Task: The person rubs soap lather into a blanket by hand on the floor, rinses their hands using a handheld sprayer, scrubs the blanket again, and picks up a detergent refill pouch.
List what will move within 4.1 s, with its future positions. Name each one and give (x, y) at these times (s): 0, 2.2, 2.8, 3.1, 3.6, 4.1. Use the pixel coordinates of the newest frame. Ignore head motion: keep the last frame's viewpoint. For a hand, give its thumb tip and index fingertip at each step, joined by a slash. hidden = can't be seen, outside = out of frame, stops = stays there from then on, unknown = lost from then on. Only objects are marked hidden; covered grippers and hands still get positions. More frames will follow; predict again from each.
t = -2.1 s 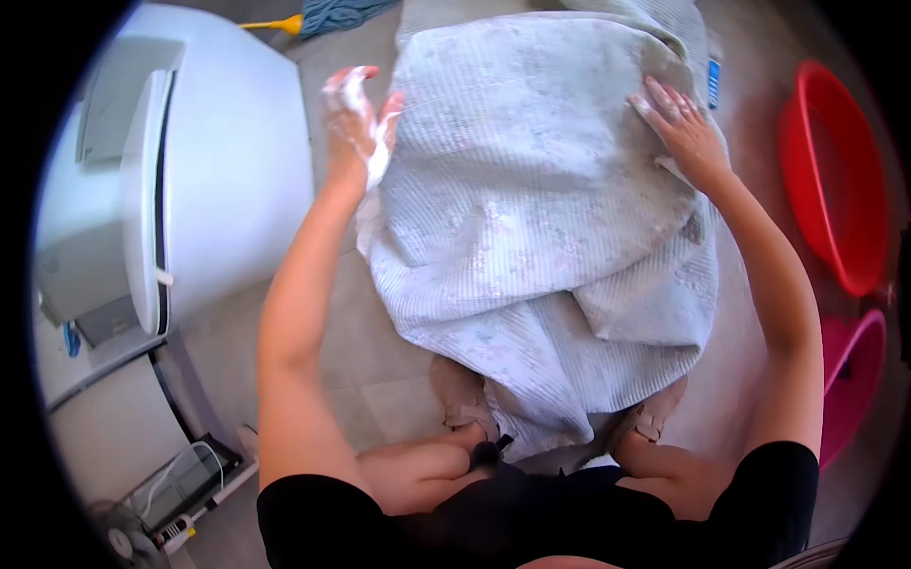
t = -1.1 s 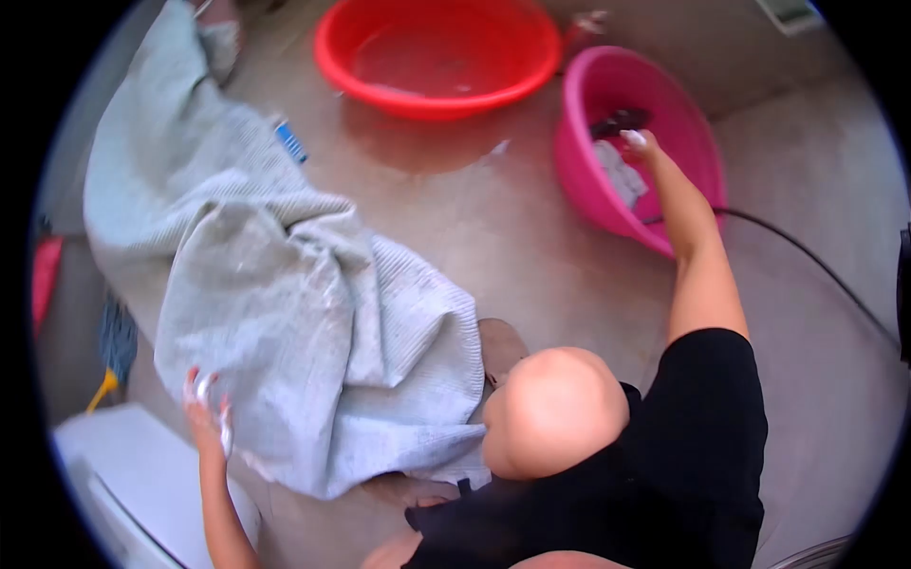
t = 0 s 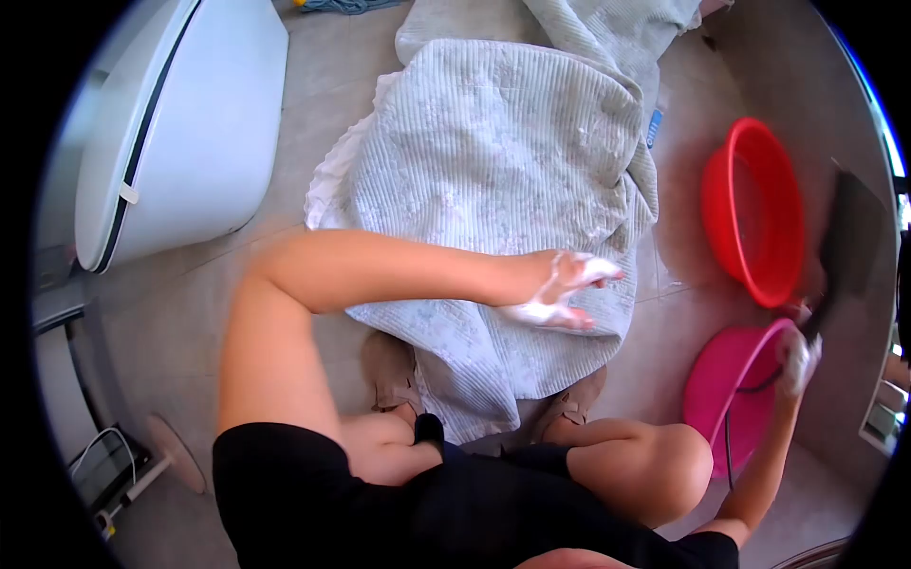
grey handheld shower sprayer: (845, 249) (569, 123) (566, 99) (556, 96) (575, 97) (569, 140)
left hand: (589, 326)/(617, 270) (570, 221)/(553, 211) (466, 164)/(476, 123) (465, 199)/(485, 170) (463, 217)/(483, 188) (503, 156)/(508, 155)
right hand: (793, 323)/(794, 316) (739, 348)/(752, 296) (554, 187)/(576, 179) (540, 176)/(563, 161) (559, 176)/(583, 150) (585, 228)/(602, 200)

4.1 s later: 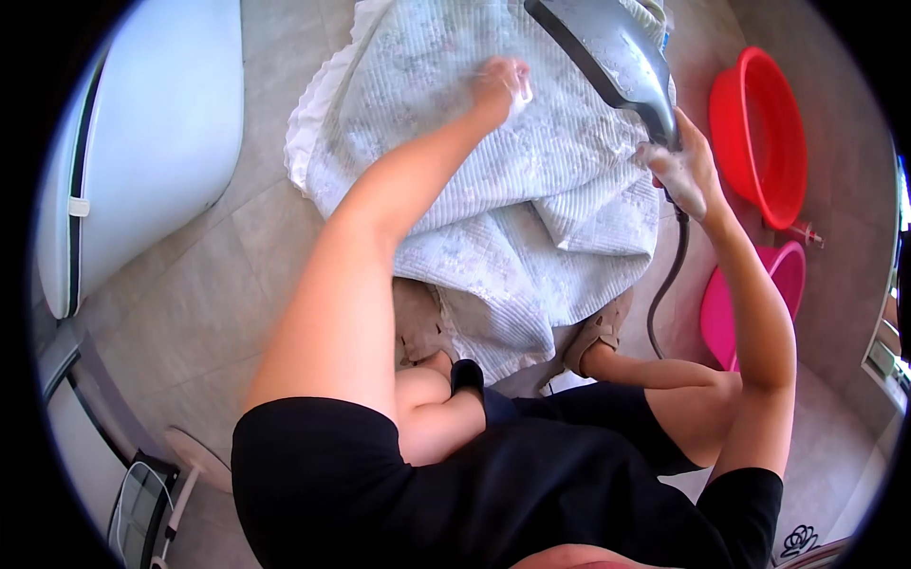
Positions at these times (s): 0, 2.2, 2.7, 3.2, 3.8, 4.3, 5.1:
grey handheld shower sprayer: (612, 54) (471, 30) (503, 23) outside (590, 14) (515, 60) (518, 62)
left hand: (519, 72)/(522, 71) outside outside outside outside (489, 16)/(498, 25) (485, 10)/(497, 22)
right hand: (644, 147)/(652, 118) outside outside/(484, 4) (566, 69)/(584, 60) (612, 112)/(634, 80) (803, 218)/(811, 199) unknown

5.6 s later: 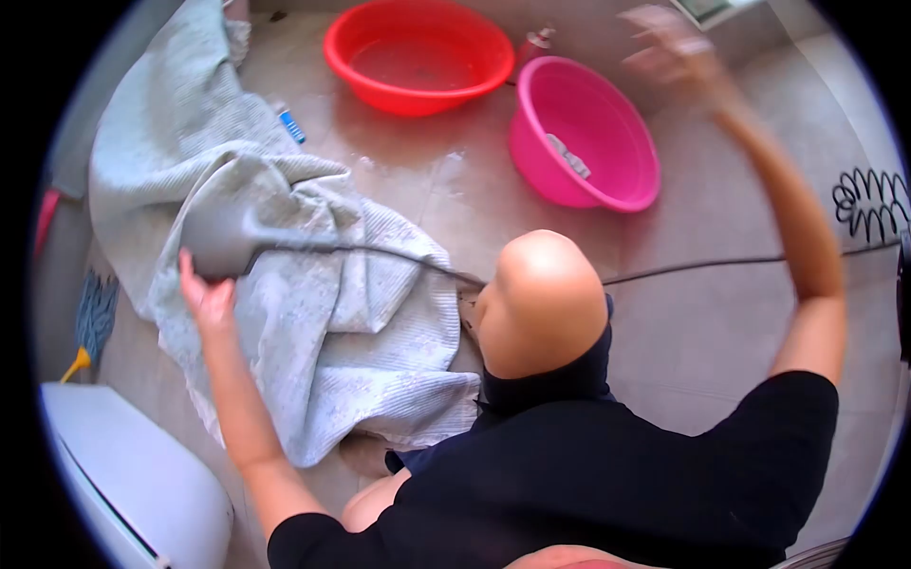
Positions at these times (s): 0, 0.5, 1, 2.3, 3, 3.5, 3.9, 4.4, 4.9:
pale grey quilted blanket: (263, 263) (263, 263) (263, 263) (278, 319) (273, 321) (275, 312) (274, 315) (281, 310) (293, 308)
grey handheld shower sprayer: (228, 239) (371, 91) (596, 134) (515, 217) hidden hidden hidden hidden hidden
left hand: (184, 250)/(197, 235) (279, 197)/(278, 193) (222, 398)/(200, 413) (208, 388)/(206, 384) (199, 343)/(186, 340) (209, 345)/(200, 333) (218, 344)/(215, 335) stops
right hand: (651, 73)/(650, 32) (468, 140)/(469, 116) (610, 164)/(615, 168) (287, 268)/(268, 239) (206, 262)/(219, 248) (209, 321)/(218, 312) (188, 272)/(199, 267) (222, 326)/(232, 320) (240, 334)/(246, 324)

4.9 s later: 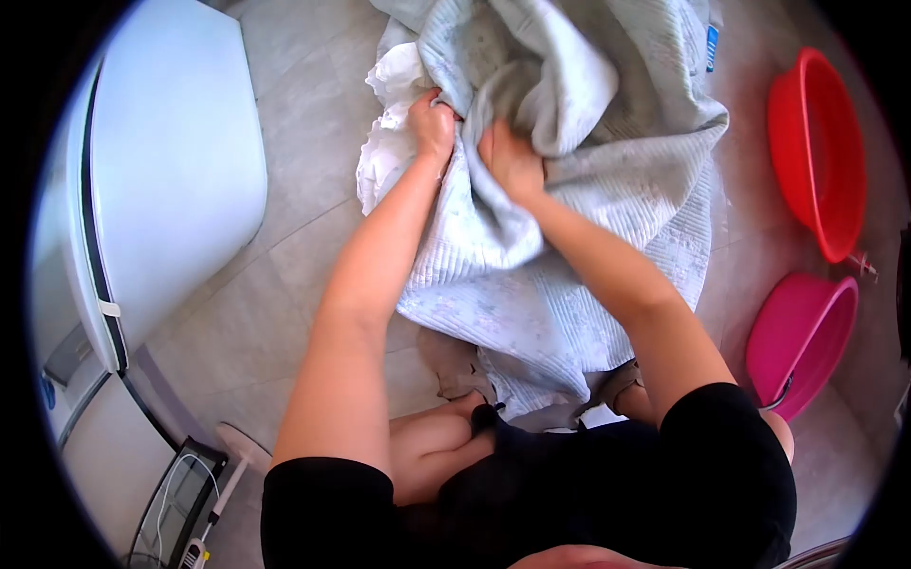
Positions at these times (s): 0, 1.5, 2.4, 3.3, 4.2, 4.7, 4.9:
pale grey quilted blanket: (555, 178) (552, 165) (568, 201) (584, 228) (591, 222) stops
left hand: (447, 107)/(450, 89) (480, 103)/(462, 97) (581, 190)/(577, 127) (568, 182)/(552, 159) (579, 97)/(585, 116) (605, 104)/(619, 115) (590, 107)/(604, 117)
right hand: (481, 134)/(496, 132) (480, 168)/(486, 159) (669, 204)/(668, 147) (684, 170)/(676, 147) (581, 172)/(592, 169) (625, 89)/(620, 114) (586, 142)/(599, 151)

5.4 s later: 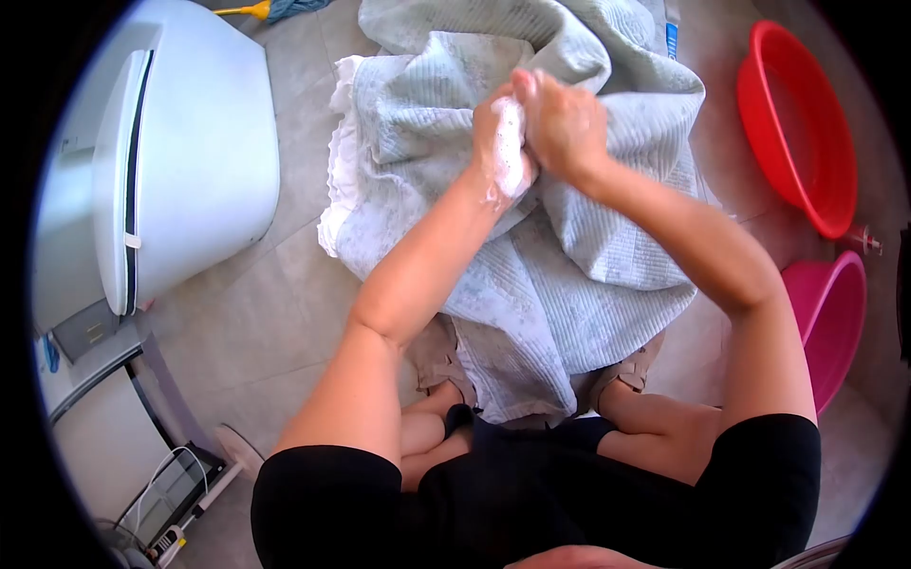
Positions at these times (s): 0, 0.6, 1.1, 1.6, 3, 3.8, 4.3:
pale grey quilted blanket: (534, 192) (533, 195) (529, 194) (534, 187) (528, 194) (529, 130) (576, 108)
left hand: (516, 81)/(529, 86) (526, 88)/(545, 88) (507, 78)/(517, 90) (485, 64)/(515, 84) (512, 85)/(518, 97) (456, 192)/(453, 193) (527, 181)/(561, 156)
right hand: (516, 81)/(532, 98) (528, 58)/(541, 70) (490, 107)/(504, 110) (598, 33)/(570, 55) (509, 128)/(512, 122) (607, 175)/(596, 136) (590, 154)/(585, 140)

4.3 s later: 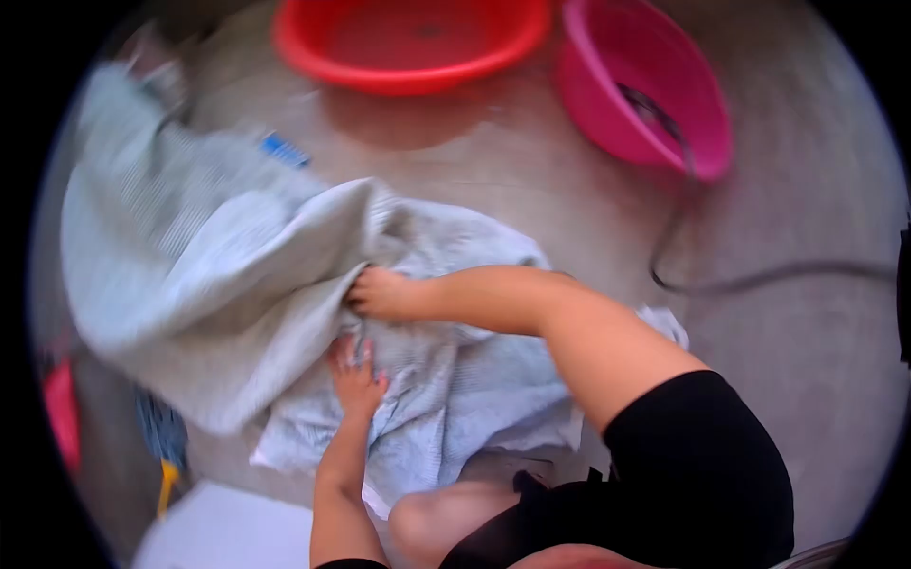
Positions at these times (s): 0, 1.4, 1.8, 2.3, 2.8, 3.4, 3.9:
pale grey quilted blanket: (327, 292) (332, 387) stops
left hand: (382, 372)/(368, 343) (402, 487)/(383, 479) outside outside outside outside outside
right hand: (371, 310)/(357, 307) (397, 349)/(373, 335) (436, 304)/(405, 299) outside outside stops

